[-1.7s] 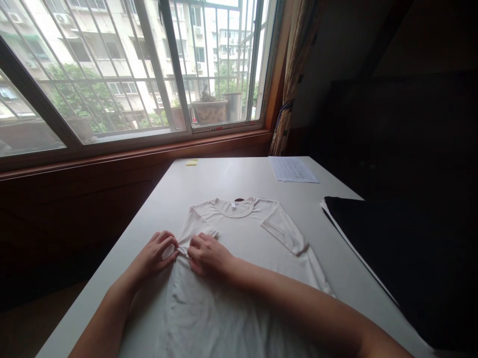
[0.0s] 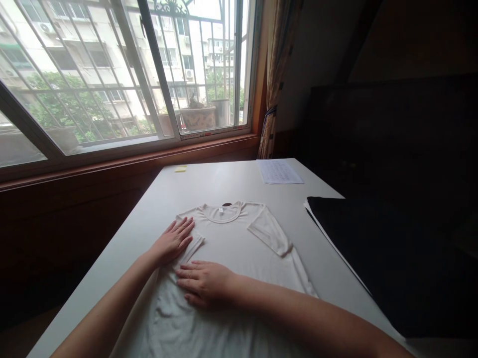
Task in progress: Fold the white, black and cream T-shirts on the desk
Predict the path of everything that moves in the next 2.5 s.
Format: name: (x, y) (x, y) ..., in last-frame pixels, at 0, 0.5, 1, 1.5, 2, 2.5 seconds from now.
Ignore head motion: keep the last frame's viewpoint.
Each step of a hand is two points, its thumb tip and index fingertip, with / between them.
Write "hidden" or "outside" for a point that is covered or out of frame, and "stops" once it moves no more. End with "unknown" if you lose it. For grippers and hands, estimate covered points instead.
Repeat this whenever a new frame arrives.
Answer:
cream T-shirt: (235, 266) (228, 271) (227, 267) (227, 254) (228, 255) (228, 268)
left hand: (191, 239)/(196, 224) (181, 217)/(177, 204) (182, 211)/(181, 204) (181, 198)/(182, 195) (200, 218)/(199, 207) (201, 232)/(201, 217)
right hand: (186, 300)/(177, 285) (264, 207)/(264, 202) (267, 205)/(268, 203) (262, 191)/(262, 190) (252, 207)/(253, 197) (252, 224)/(252, 210)

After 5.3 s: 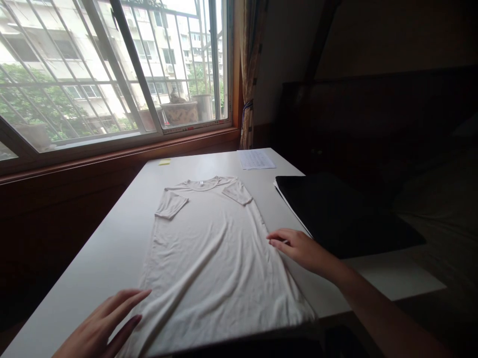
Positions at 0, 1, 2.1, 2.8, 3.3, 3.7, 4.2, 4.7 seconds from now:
left hand: (137, 322)/(150, 296) (167, 233)/(168, 220) (197, 228)/(197, 214) (191, 224)/(191, 212) (190, 228)/(191, 214) (190, 230)/(191, 216) (206, 225)/(210, 214) (239, 212)/(239, 212)
right hand: (272, 241)/(267, 243) (258, 234)/(255, 217) (260, 220)/(258, 210) (253, 263)/(246, 240) (270, 221)/(266, 213) (249, 198)/(251, 195) (249, 202)/(250, 196) (270, 270)/(269, 240)

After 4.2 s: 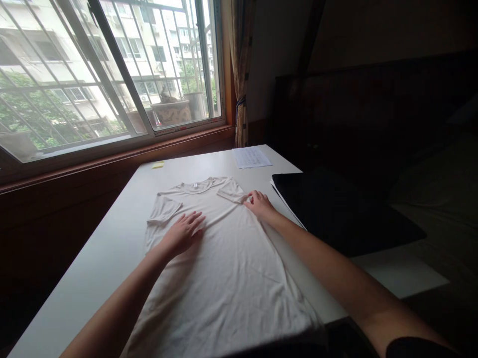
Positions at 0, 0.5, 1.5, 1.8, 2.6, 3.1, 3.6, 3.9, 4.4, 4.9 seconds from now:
left hand: (201, 231)/(205, 218) (236, 215)/(236, 214) (244, 225)/(251, 218) (243, 222)/(249, 215) (253, 212)/(252, 198) (237, 222)/(245, 216) (167, 215)/(166, 206) stops
right hand: (245, 204)/(247, 197) (269, 276)/(268, 244) (276, 269)/(283, 273) (286, 263)/(294, 271) (280, 303)/(264, 264) (292, 287)/(274, 264) (250, 206)/(241, 200) (236, 196)/(237, 199) (242, 190)/(242, 193) (244, 190)/(243, 186)

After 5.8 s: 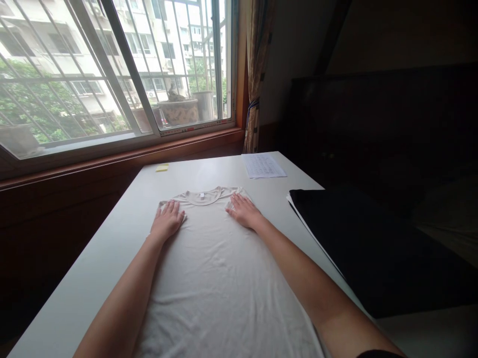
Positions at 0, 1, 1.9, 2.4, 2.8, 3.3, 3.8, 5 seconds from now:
cream T-shirt: (212, 257) hidden (217, 247) (220, 256) (223, 267) (226, 277) (226, 292) (217, 270)

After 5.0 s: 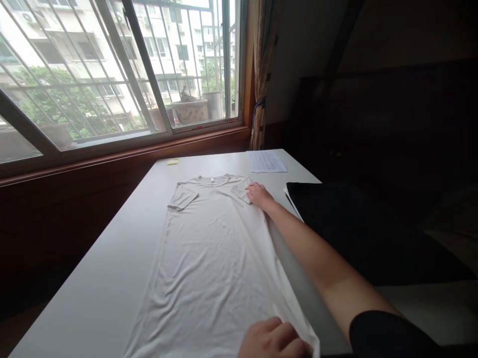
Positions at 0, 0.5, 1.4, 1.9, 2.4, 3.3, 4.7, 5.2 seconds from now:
cream T-shirt: (215, 244) (218, 242) (192, 247) (180, 256) (181, 256) (206, 245) stops
right hand: (248, 193)/(246, 190) (251, 191)/(248, 187) (260, 223)/(262, 212) (247, 238)/(248, 240) (216, 200)/(216, 193) (250, 197)/(254, 189) (236, 197)/(238, 189) (244, 261)/(239, 232)

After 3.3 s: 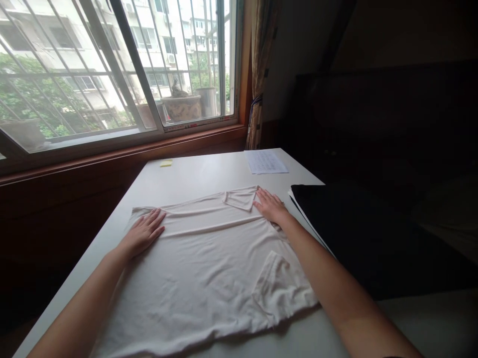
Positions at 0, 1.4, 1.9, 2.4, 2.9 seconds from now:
cream T-shirt: (209, 257) (212, 254) (214, 258) (215, 259) (216, 263)
left hand: (162, 227)/(165, 213) (167, 210)/(164, 201) (171, 261)/(180, 241) (138, 329)/(147, 293) (125, 334)/(136, 297)
right hand: (254, 202)/(257, 191) (239, 202)/(240, 192) (258, 279)/(249, 244) (273, 306)/(263, 266) (305, 311)/(301, 275)

